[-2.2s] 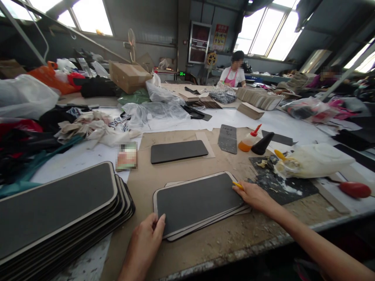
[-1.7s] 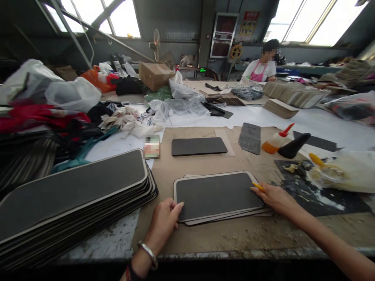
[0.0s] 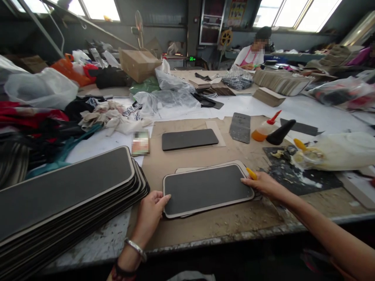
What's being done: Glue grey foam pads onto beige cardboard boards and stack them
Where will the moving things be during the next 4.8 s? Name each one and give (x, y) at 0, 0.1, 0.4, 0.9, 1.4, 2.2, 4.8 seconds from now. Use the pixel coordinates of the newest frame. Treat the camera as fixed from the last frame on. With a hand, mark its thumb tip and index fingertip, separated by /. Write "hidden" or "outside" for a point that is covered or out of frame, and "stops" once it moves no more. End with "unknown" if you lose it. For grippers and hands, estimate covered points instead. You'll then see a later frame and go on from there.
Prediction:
yellow-handled glue brush: (253, 175) (250, 175) (251, 175) (251, 175) (250, 174) (255, 146) (314, 148)
grey foam pad: (207, 189) (203, 190) (201, 190) (207, 189) (206, 189) (186, 168) (89, 175)
beige cardboard board: (207, 190) (204, 191) (204, 190) (208, 189) (207, 190) (180, 173) (89, 176)
left hand: (171, 195)/(166, 201) (173, 195)/(166, 201) (173, 195)/(167, 201) (171, 196)/(165, 200) (171, 197)/(165, 201) (93, 208)/(100, 202) unknown
right hand: (240, 180)/(248, 185) (240, 180)/(249, 185) (240, 179)/(250, 184) (239, 179)/(247, 185) (240, 180)/(248, 185) (227, 152)/(237, 157) (308, 149)/(309, 149)

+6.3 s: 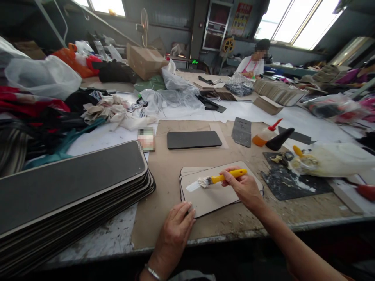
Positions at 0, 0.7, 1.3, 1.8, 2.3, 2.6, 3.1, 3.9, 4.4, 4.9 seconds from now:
yellow-handled glue brush: (221, 178) (260, 166) (212, 209) (249, 206) (269, 181) (239, 194) (199, 204) (282, 190) (251, 173) (247, 186)
right hand: (224, 172)/(223, 175) (261, 160)/(261, 164) (210, 210)/(204, 208) (249, 203)/(247, 202) (265, 182)/(262, 180) (240, 199)/(234, 194) (197, 207)/(192, 205) (282, 188)/(279, 187) (258, 167)/(255, 169) (249, 181)/(246, 182)

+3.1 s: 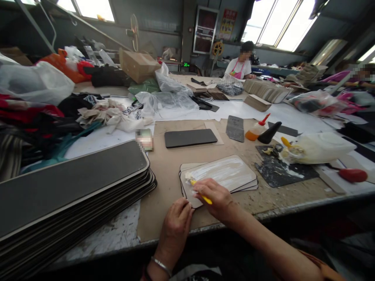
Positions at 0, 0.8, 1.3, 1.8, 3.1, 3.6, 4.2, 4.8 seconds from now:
yellow-handled glue brush: (199, 192) (273, 175) (245, 162) (242, 173) (200, 140) (201, 138) (206, 128) (246, 188)
grey foam pad: (190, 137) (190, 137) (190, 137) (190, 137) (189, 136) (188, 136) (190, 131) (201, 169)
right hand: (198, 195)/(192, 194) (272, 173)/(270, 173) (251, 156)/(248, 159) (243, 168)/(241, 171) (198, 143)/(198, 144) (199, 140)/(199, 143) (208, 128)/(207, 127) (231, 190)/(224, 189)

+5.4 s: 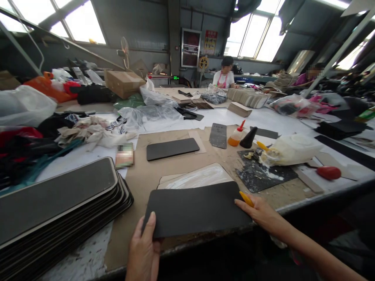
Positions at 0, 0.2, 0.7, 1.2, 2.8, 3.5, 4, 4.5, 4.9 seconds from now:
yellow-handled glue brush: (247, 200) (239, 184) (230, 172) (229, 170) (234, 175) (229, 177) stops
grey foam pad: (198, 209) (197, 201) (197, 188) (194, 190) (196, 188) (185, 196) (188, 193) (188, 192) (185, 195)
beige cardboard board: (198, 178) (198, 178) (198, 178) (198, 178) (188, 182) (187, 180) (179, 181) (170, 186) (182, 179)
left hand: (158, 212)/(156, 210) (159, 211)/(158, 215) (166, 200)/(162, 214) (168, 199)/(162, 215) (157, 204)/(159, 207) (155, 201)/(150, 210) (153, 203)/(151, 211) (148, 203)/(150, 209) (158, 197)/(155, 205)
right hand: (234, 200)/(235, 207) (232, 185)/(231, 191) (224, 174)/(227, 176) (224, 174)/(228, 177) (229, 177)/(234, 183) (222, 183)/(228, 186) stops

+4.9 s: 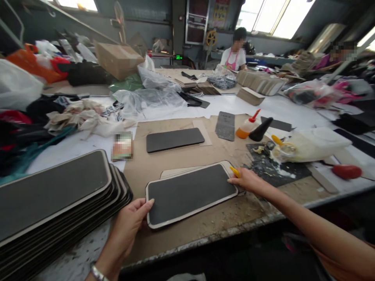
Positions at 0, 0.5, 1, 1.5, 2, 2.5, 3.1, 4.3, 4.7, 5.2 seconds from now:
yellow-handled glue brush: (236, 173) (246, 179) (217, 235) (217, 225) (207, 204) (259, 207) (251, 199) (252, 205) (251, 205) (250, 202)
grey foam pad: (190, 194) (192, 181) (200, 176) (207, 159) (188, 133) (186, 176) (189, 206) (199, 202) (198, 204) (189, 207)
beige cardboard board: (192, 194) (196, 183) (205, 183) (212, 168) (186, 142) (188, 181) (190, 208) (198, 204) (198, 207) (190, 209)
left hand: (159, 198)/(156, 204) (168, 181)/(163, 184) (189, 175)/(180, 176) (204, 150)/(195, 152) unknown
right hand: (230, 179)/(236, 182) (238, 184)/(241, 189) (191, 227)/(183, 213) (195, 214)/(190, 200) (211, 207)/(199, 193) (238, 180)/(240, 181) (232, 194)/(239, 198) (229, 193)/(240, 198) (228, 196)/(240, 199) (231, 196)/(240, 198)

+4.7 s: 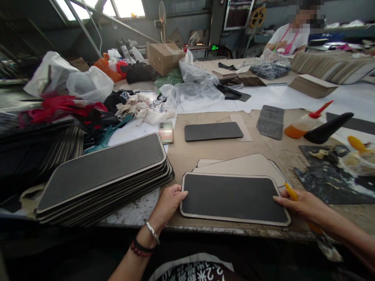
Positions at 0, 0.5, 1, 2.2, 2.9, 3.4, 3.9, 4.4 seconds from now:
yellow-handled glue brush: (305, 215) (303, 211) (304, 212) hidden (176, 144) (209, 147) (266, 167) (226, 163)
grey foam pad: (233, 198) (222, 199) (228, 199) (177, 151) (121, 162) (107, 165) stops
beige cardboard board: (233, 200) (222, 201) (228, 200) (177, 153) (121, 163) (107, 166) stops
left hand: (192, 192)/(190, 193) (197, 194)/(192, 195) (196, 193)/(190, 194) (73, 177)/(87, 171) (34, 178)/(37, 178) unknown

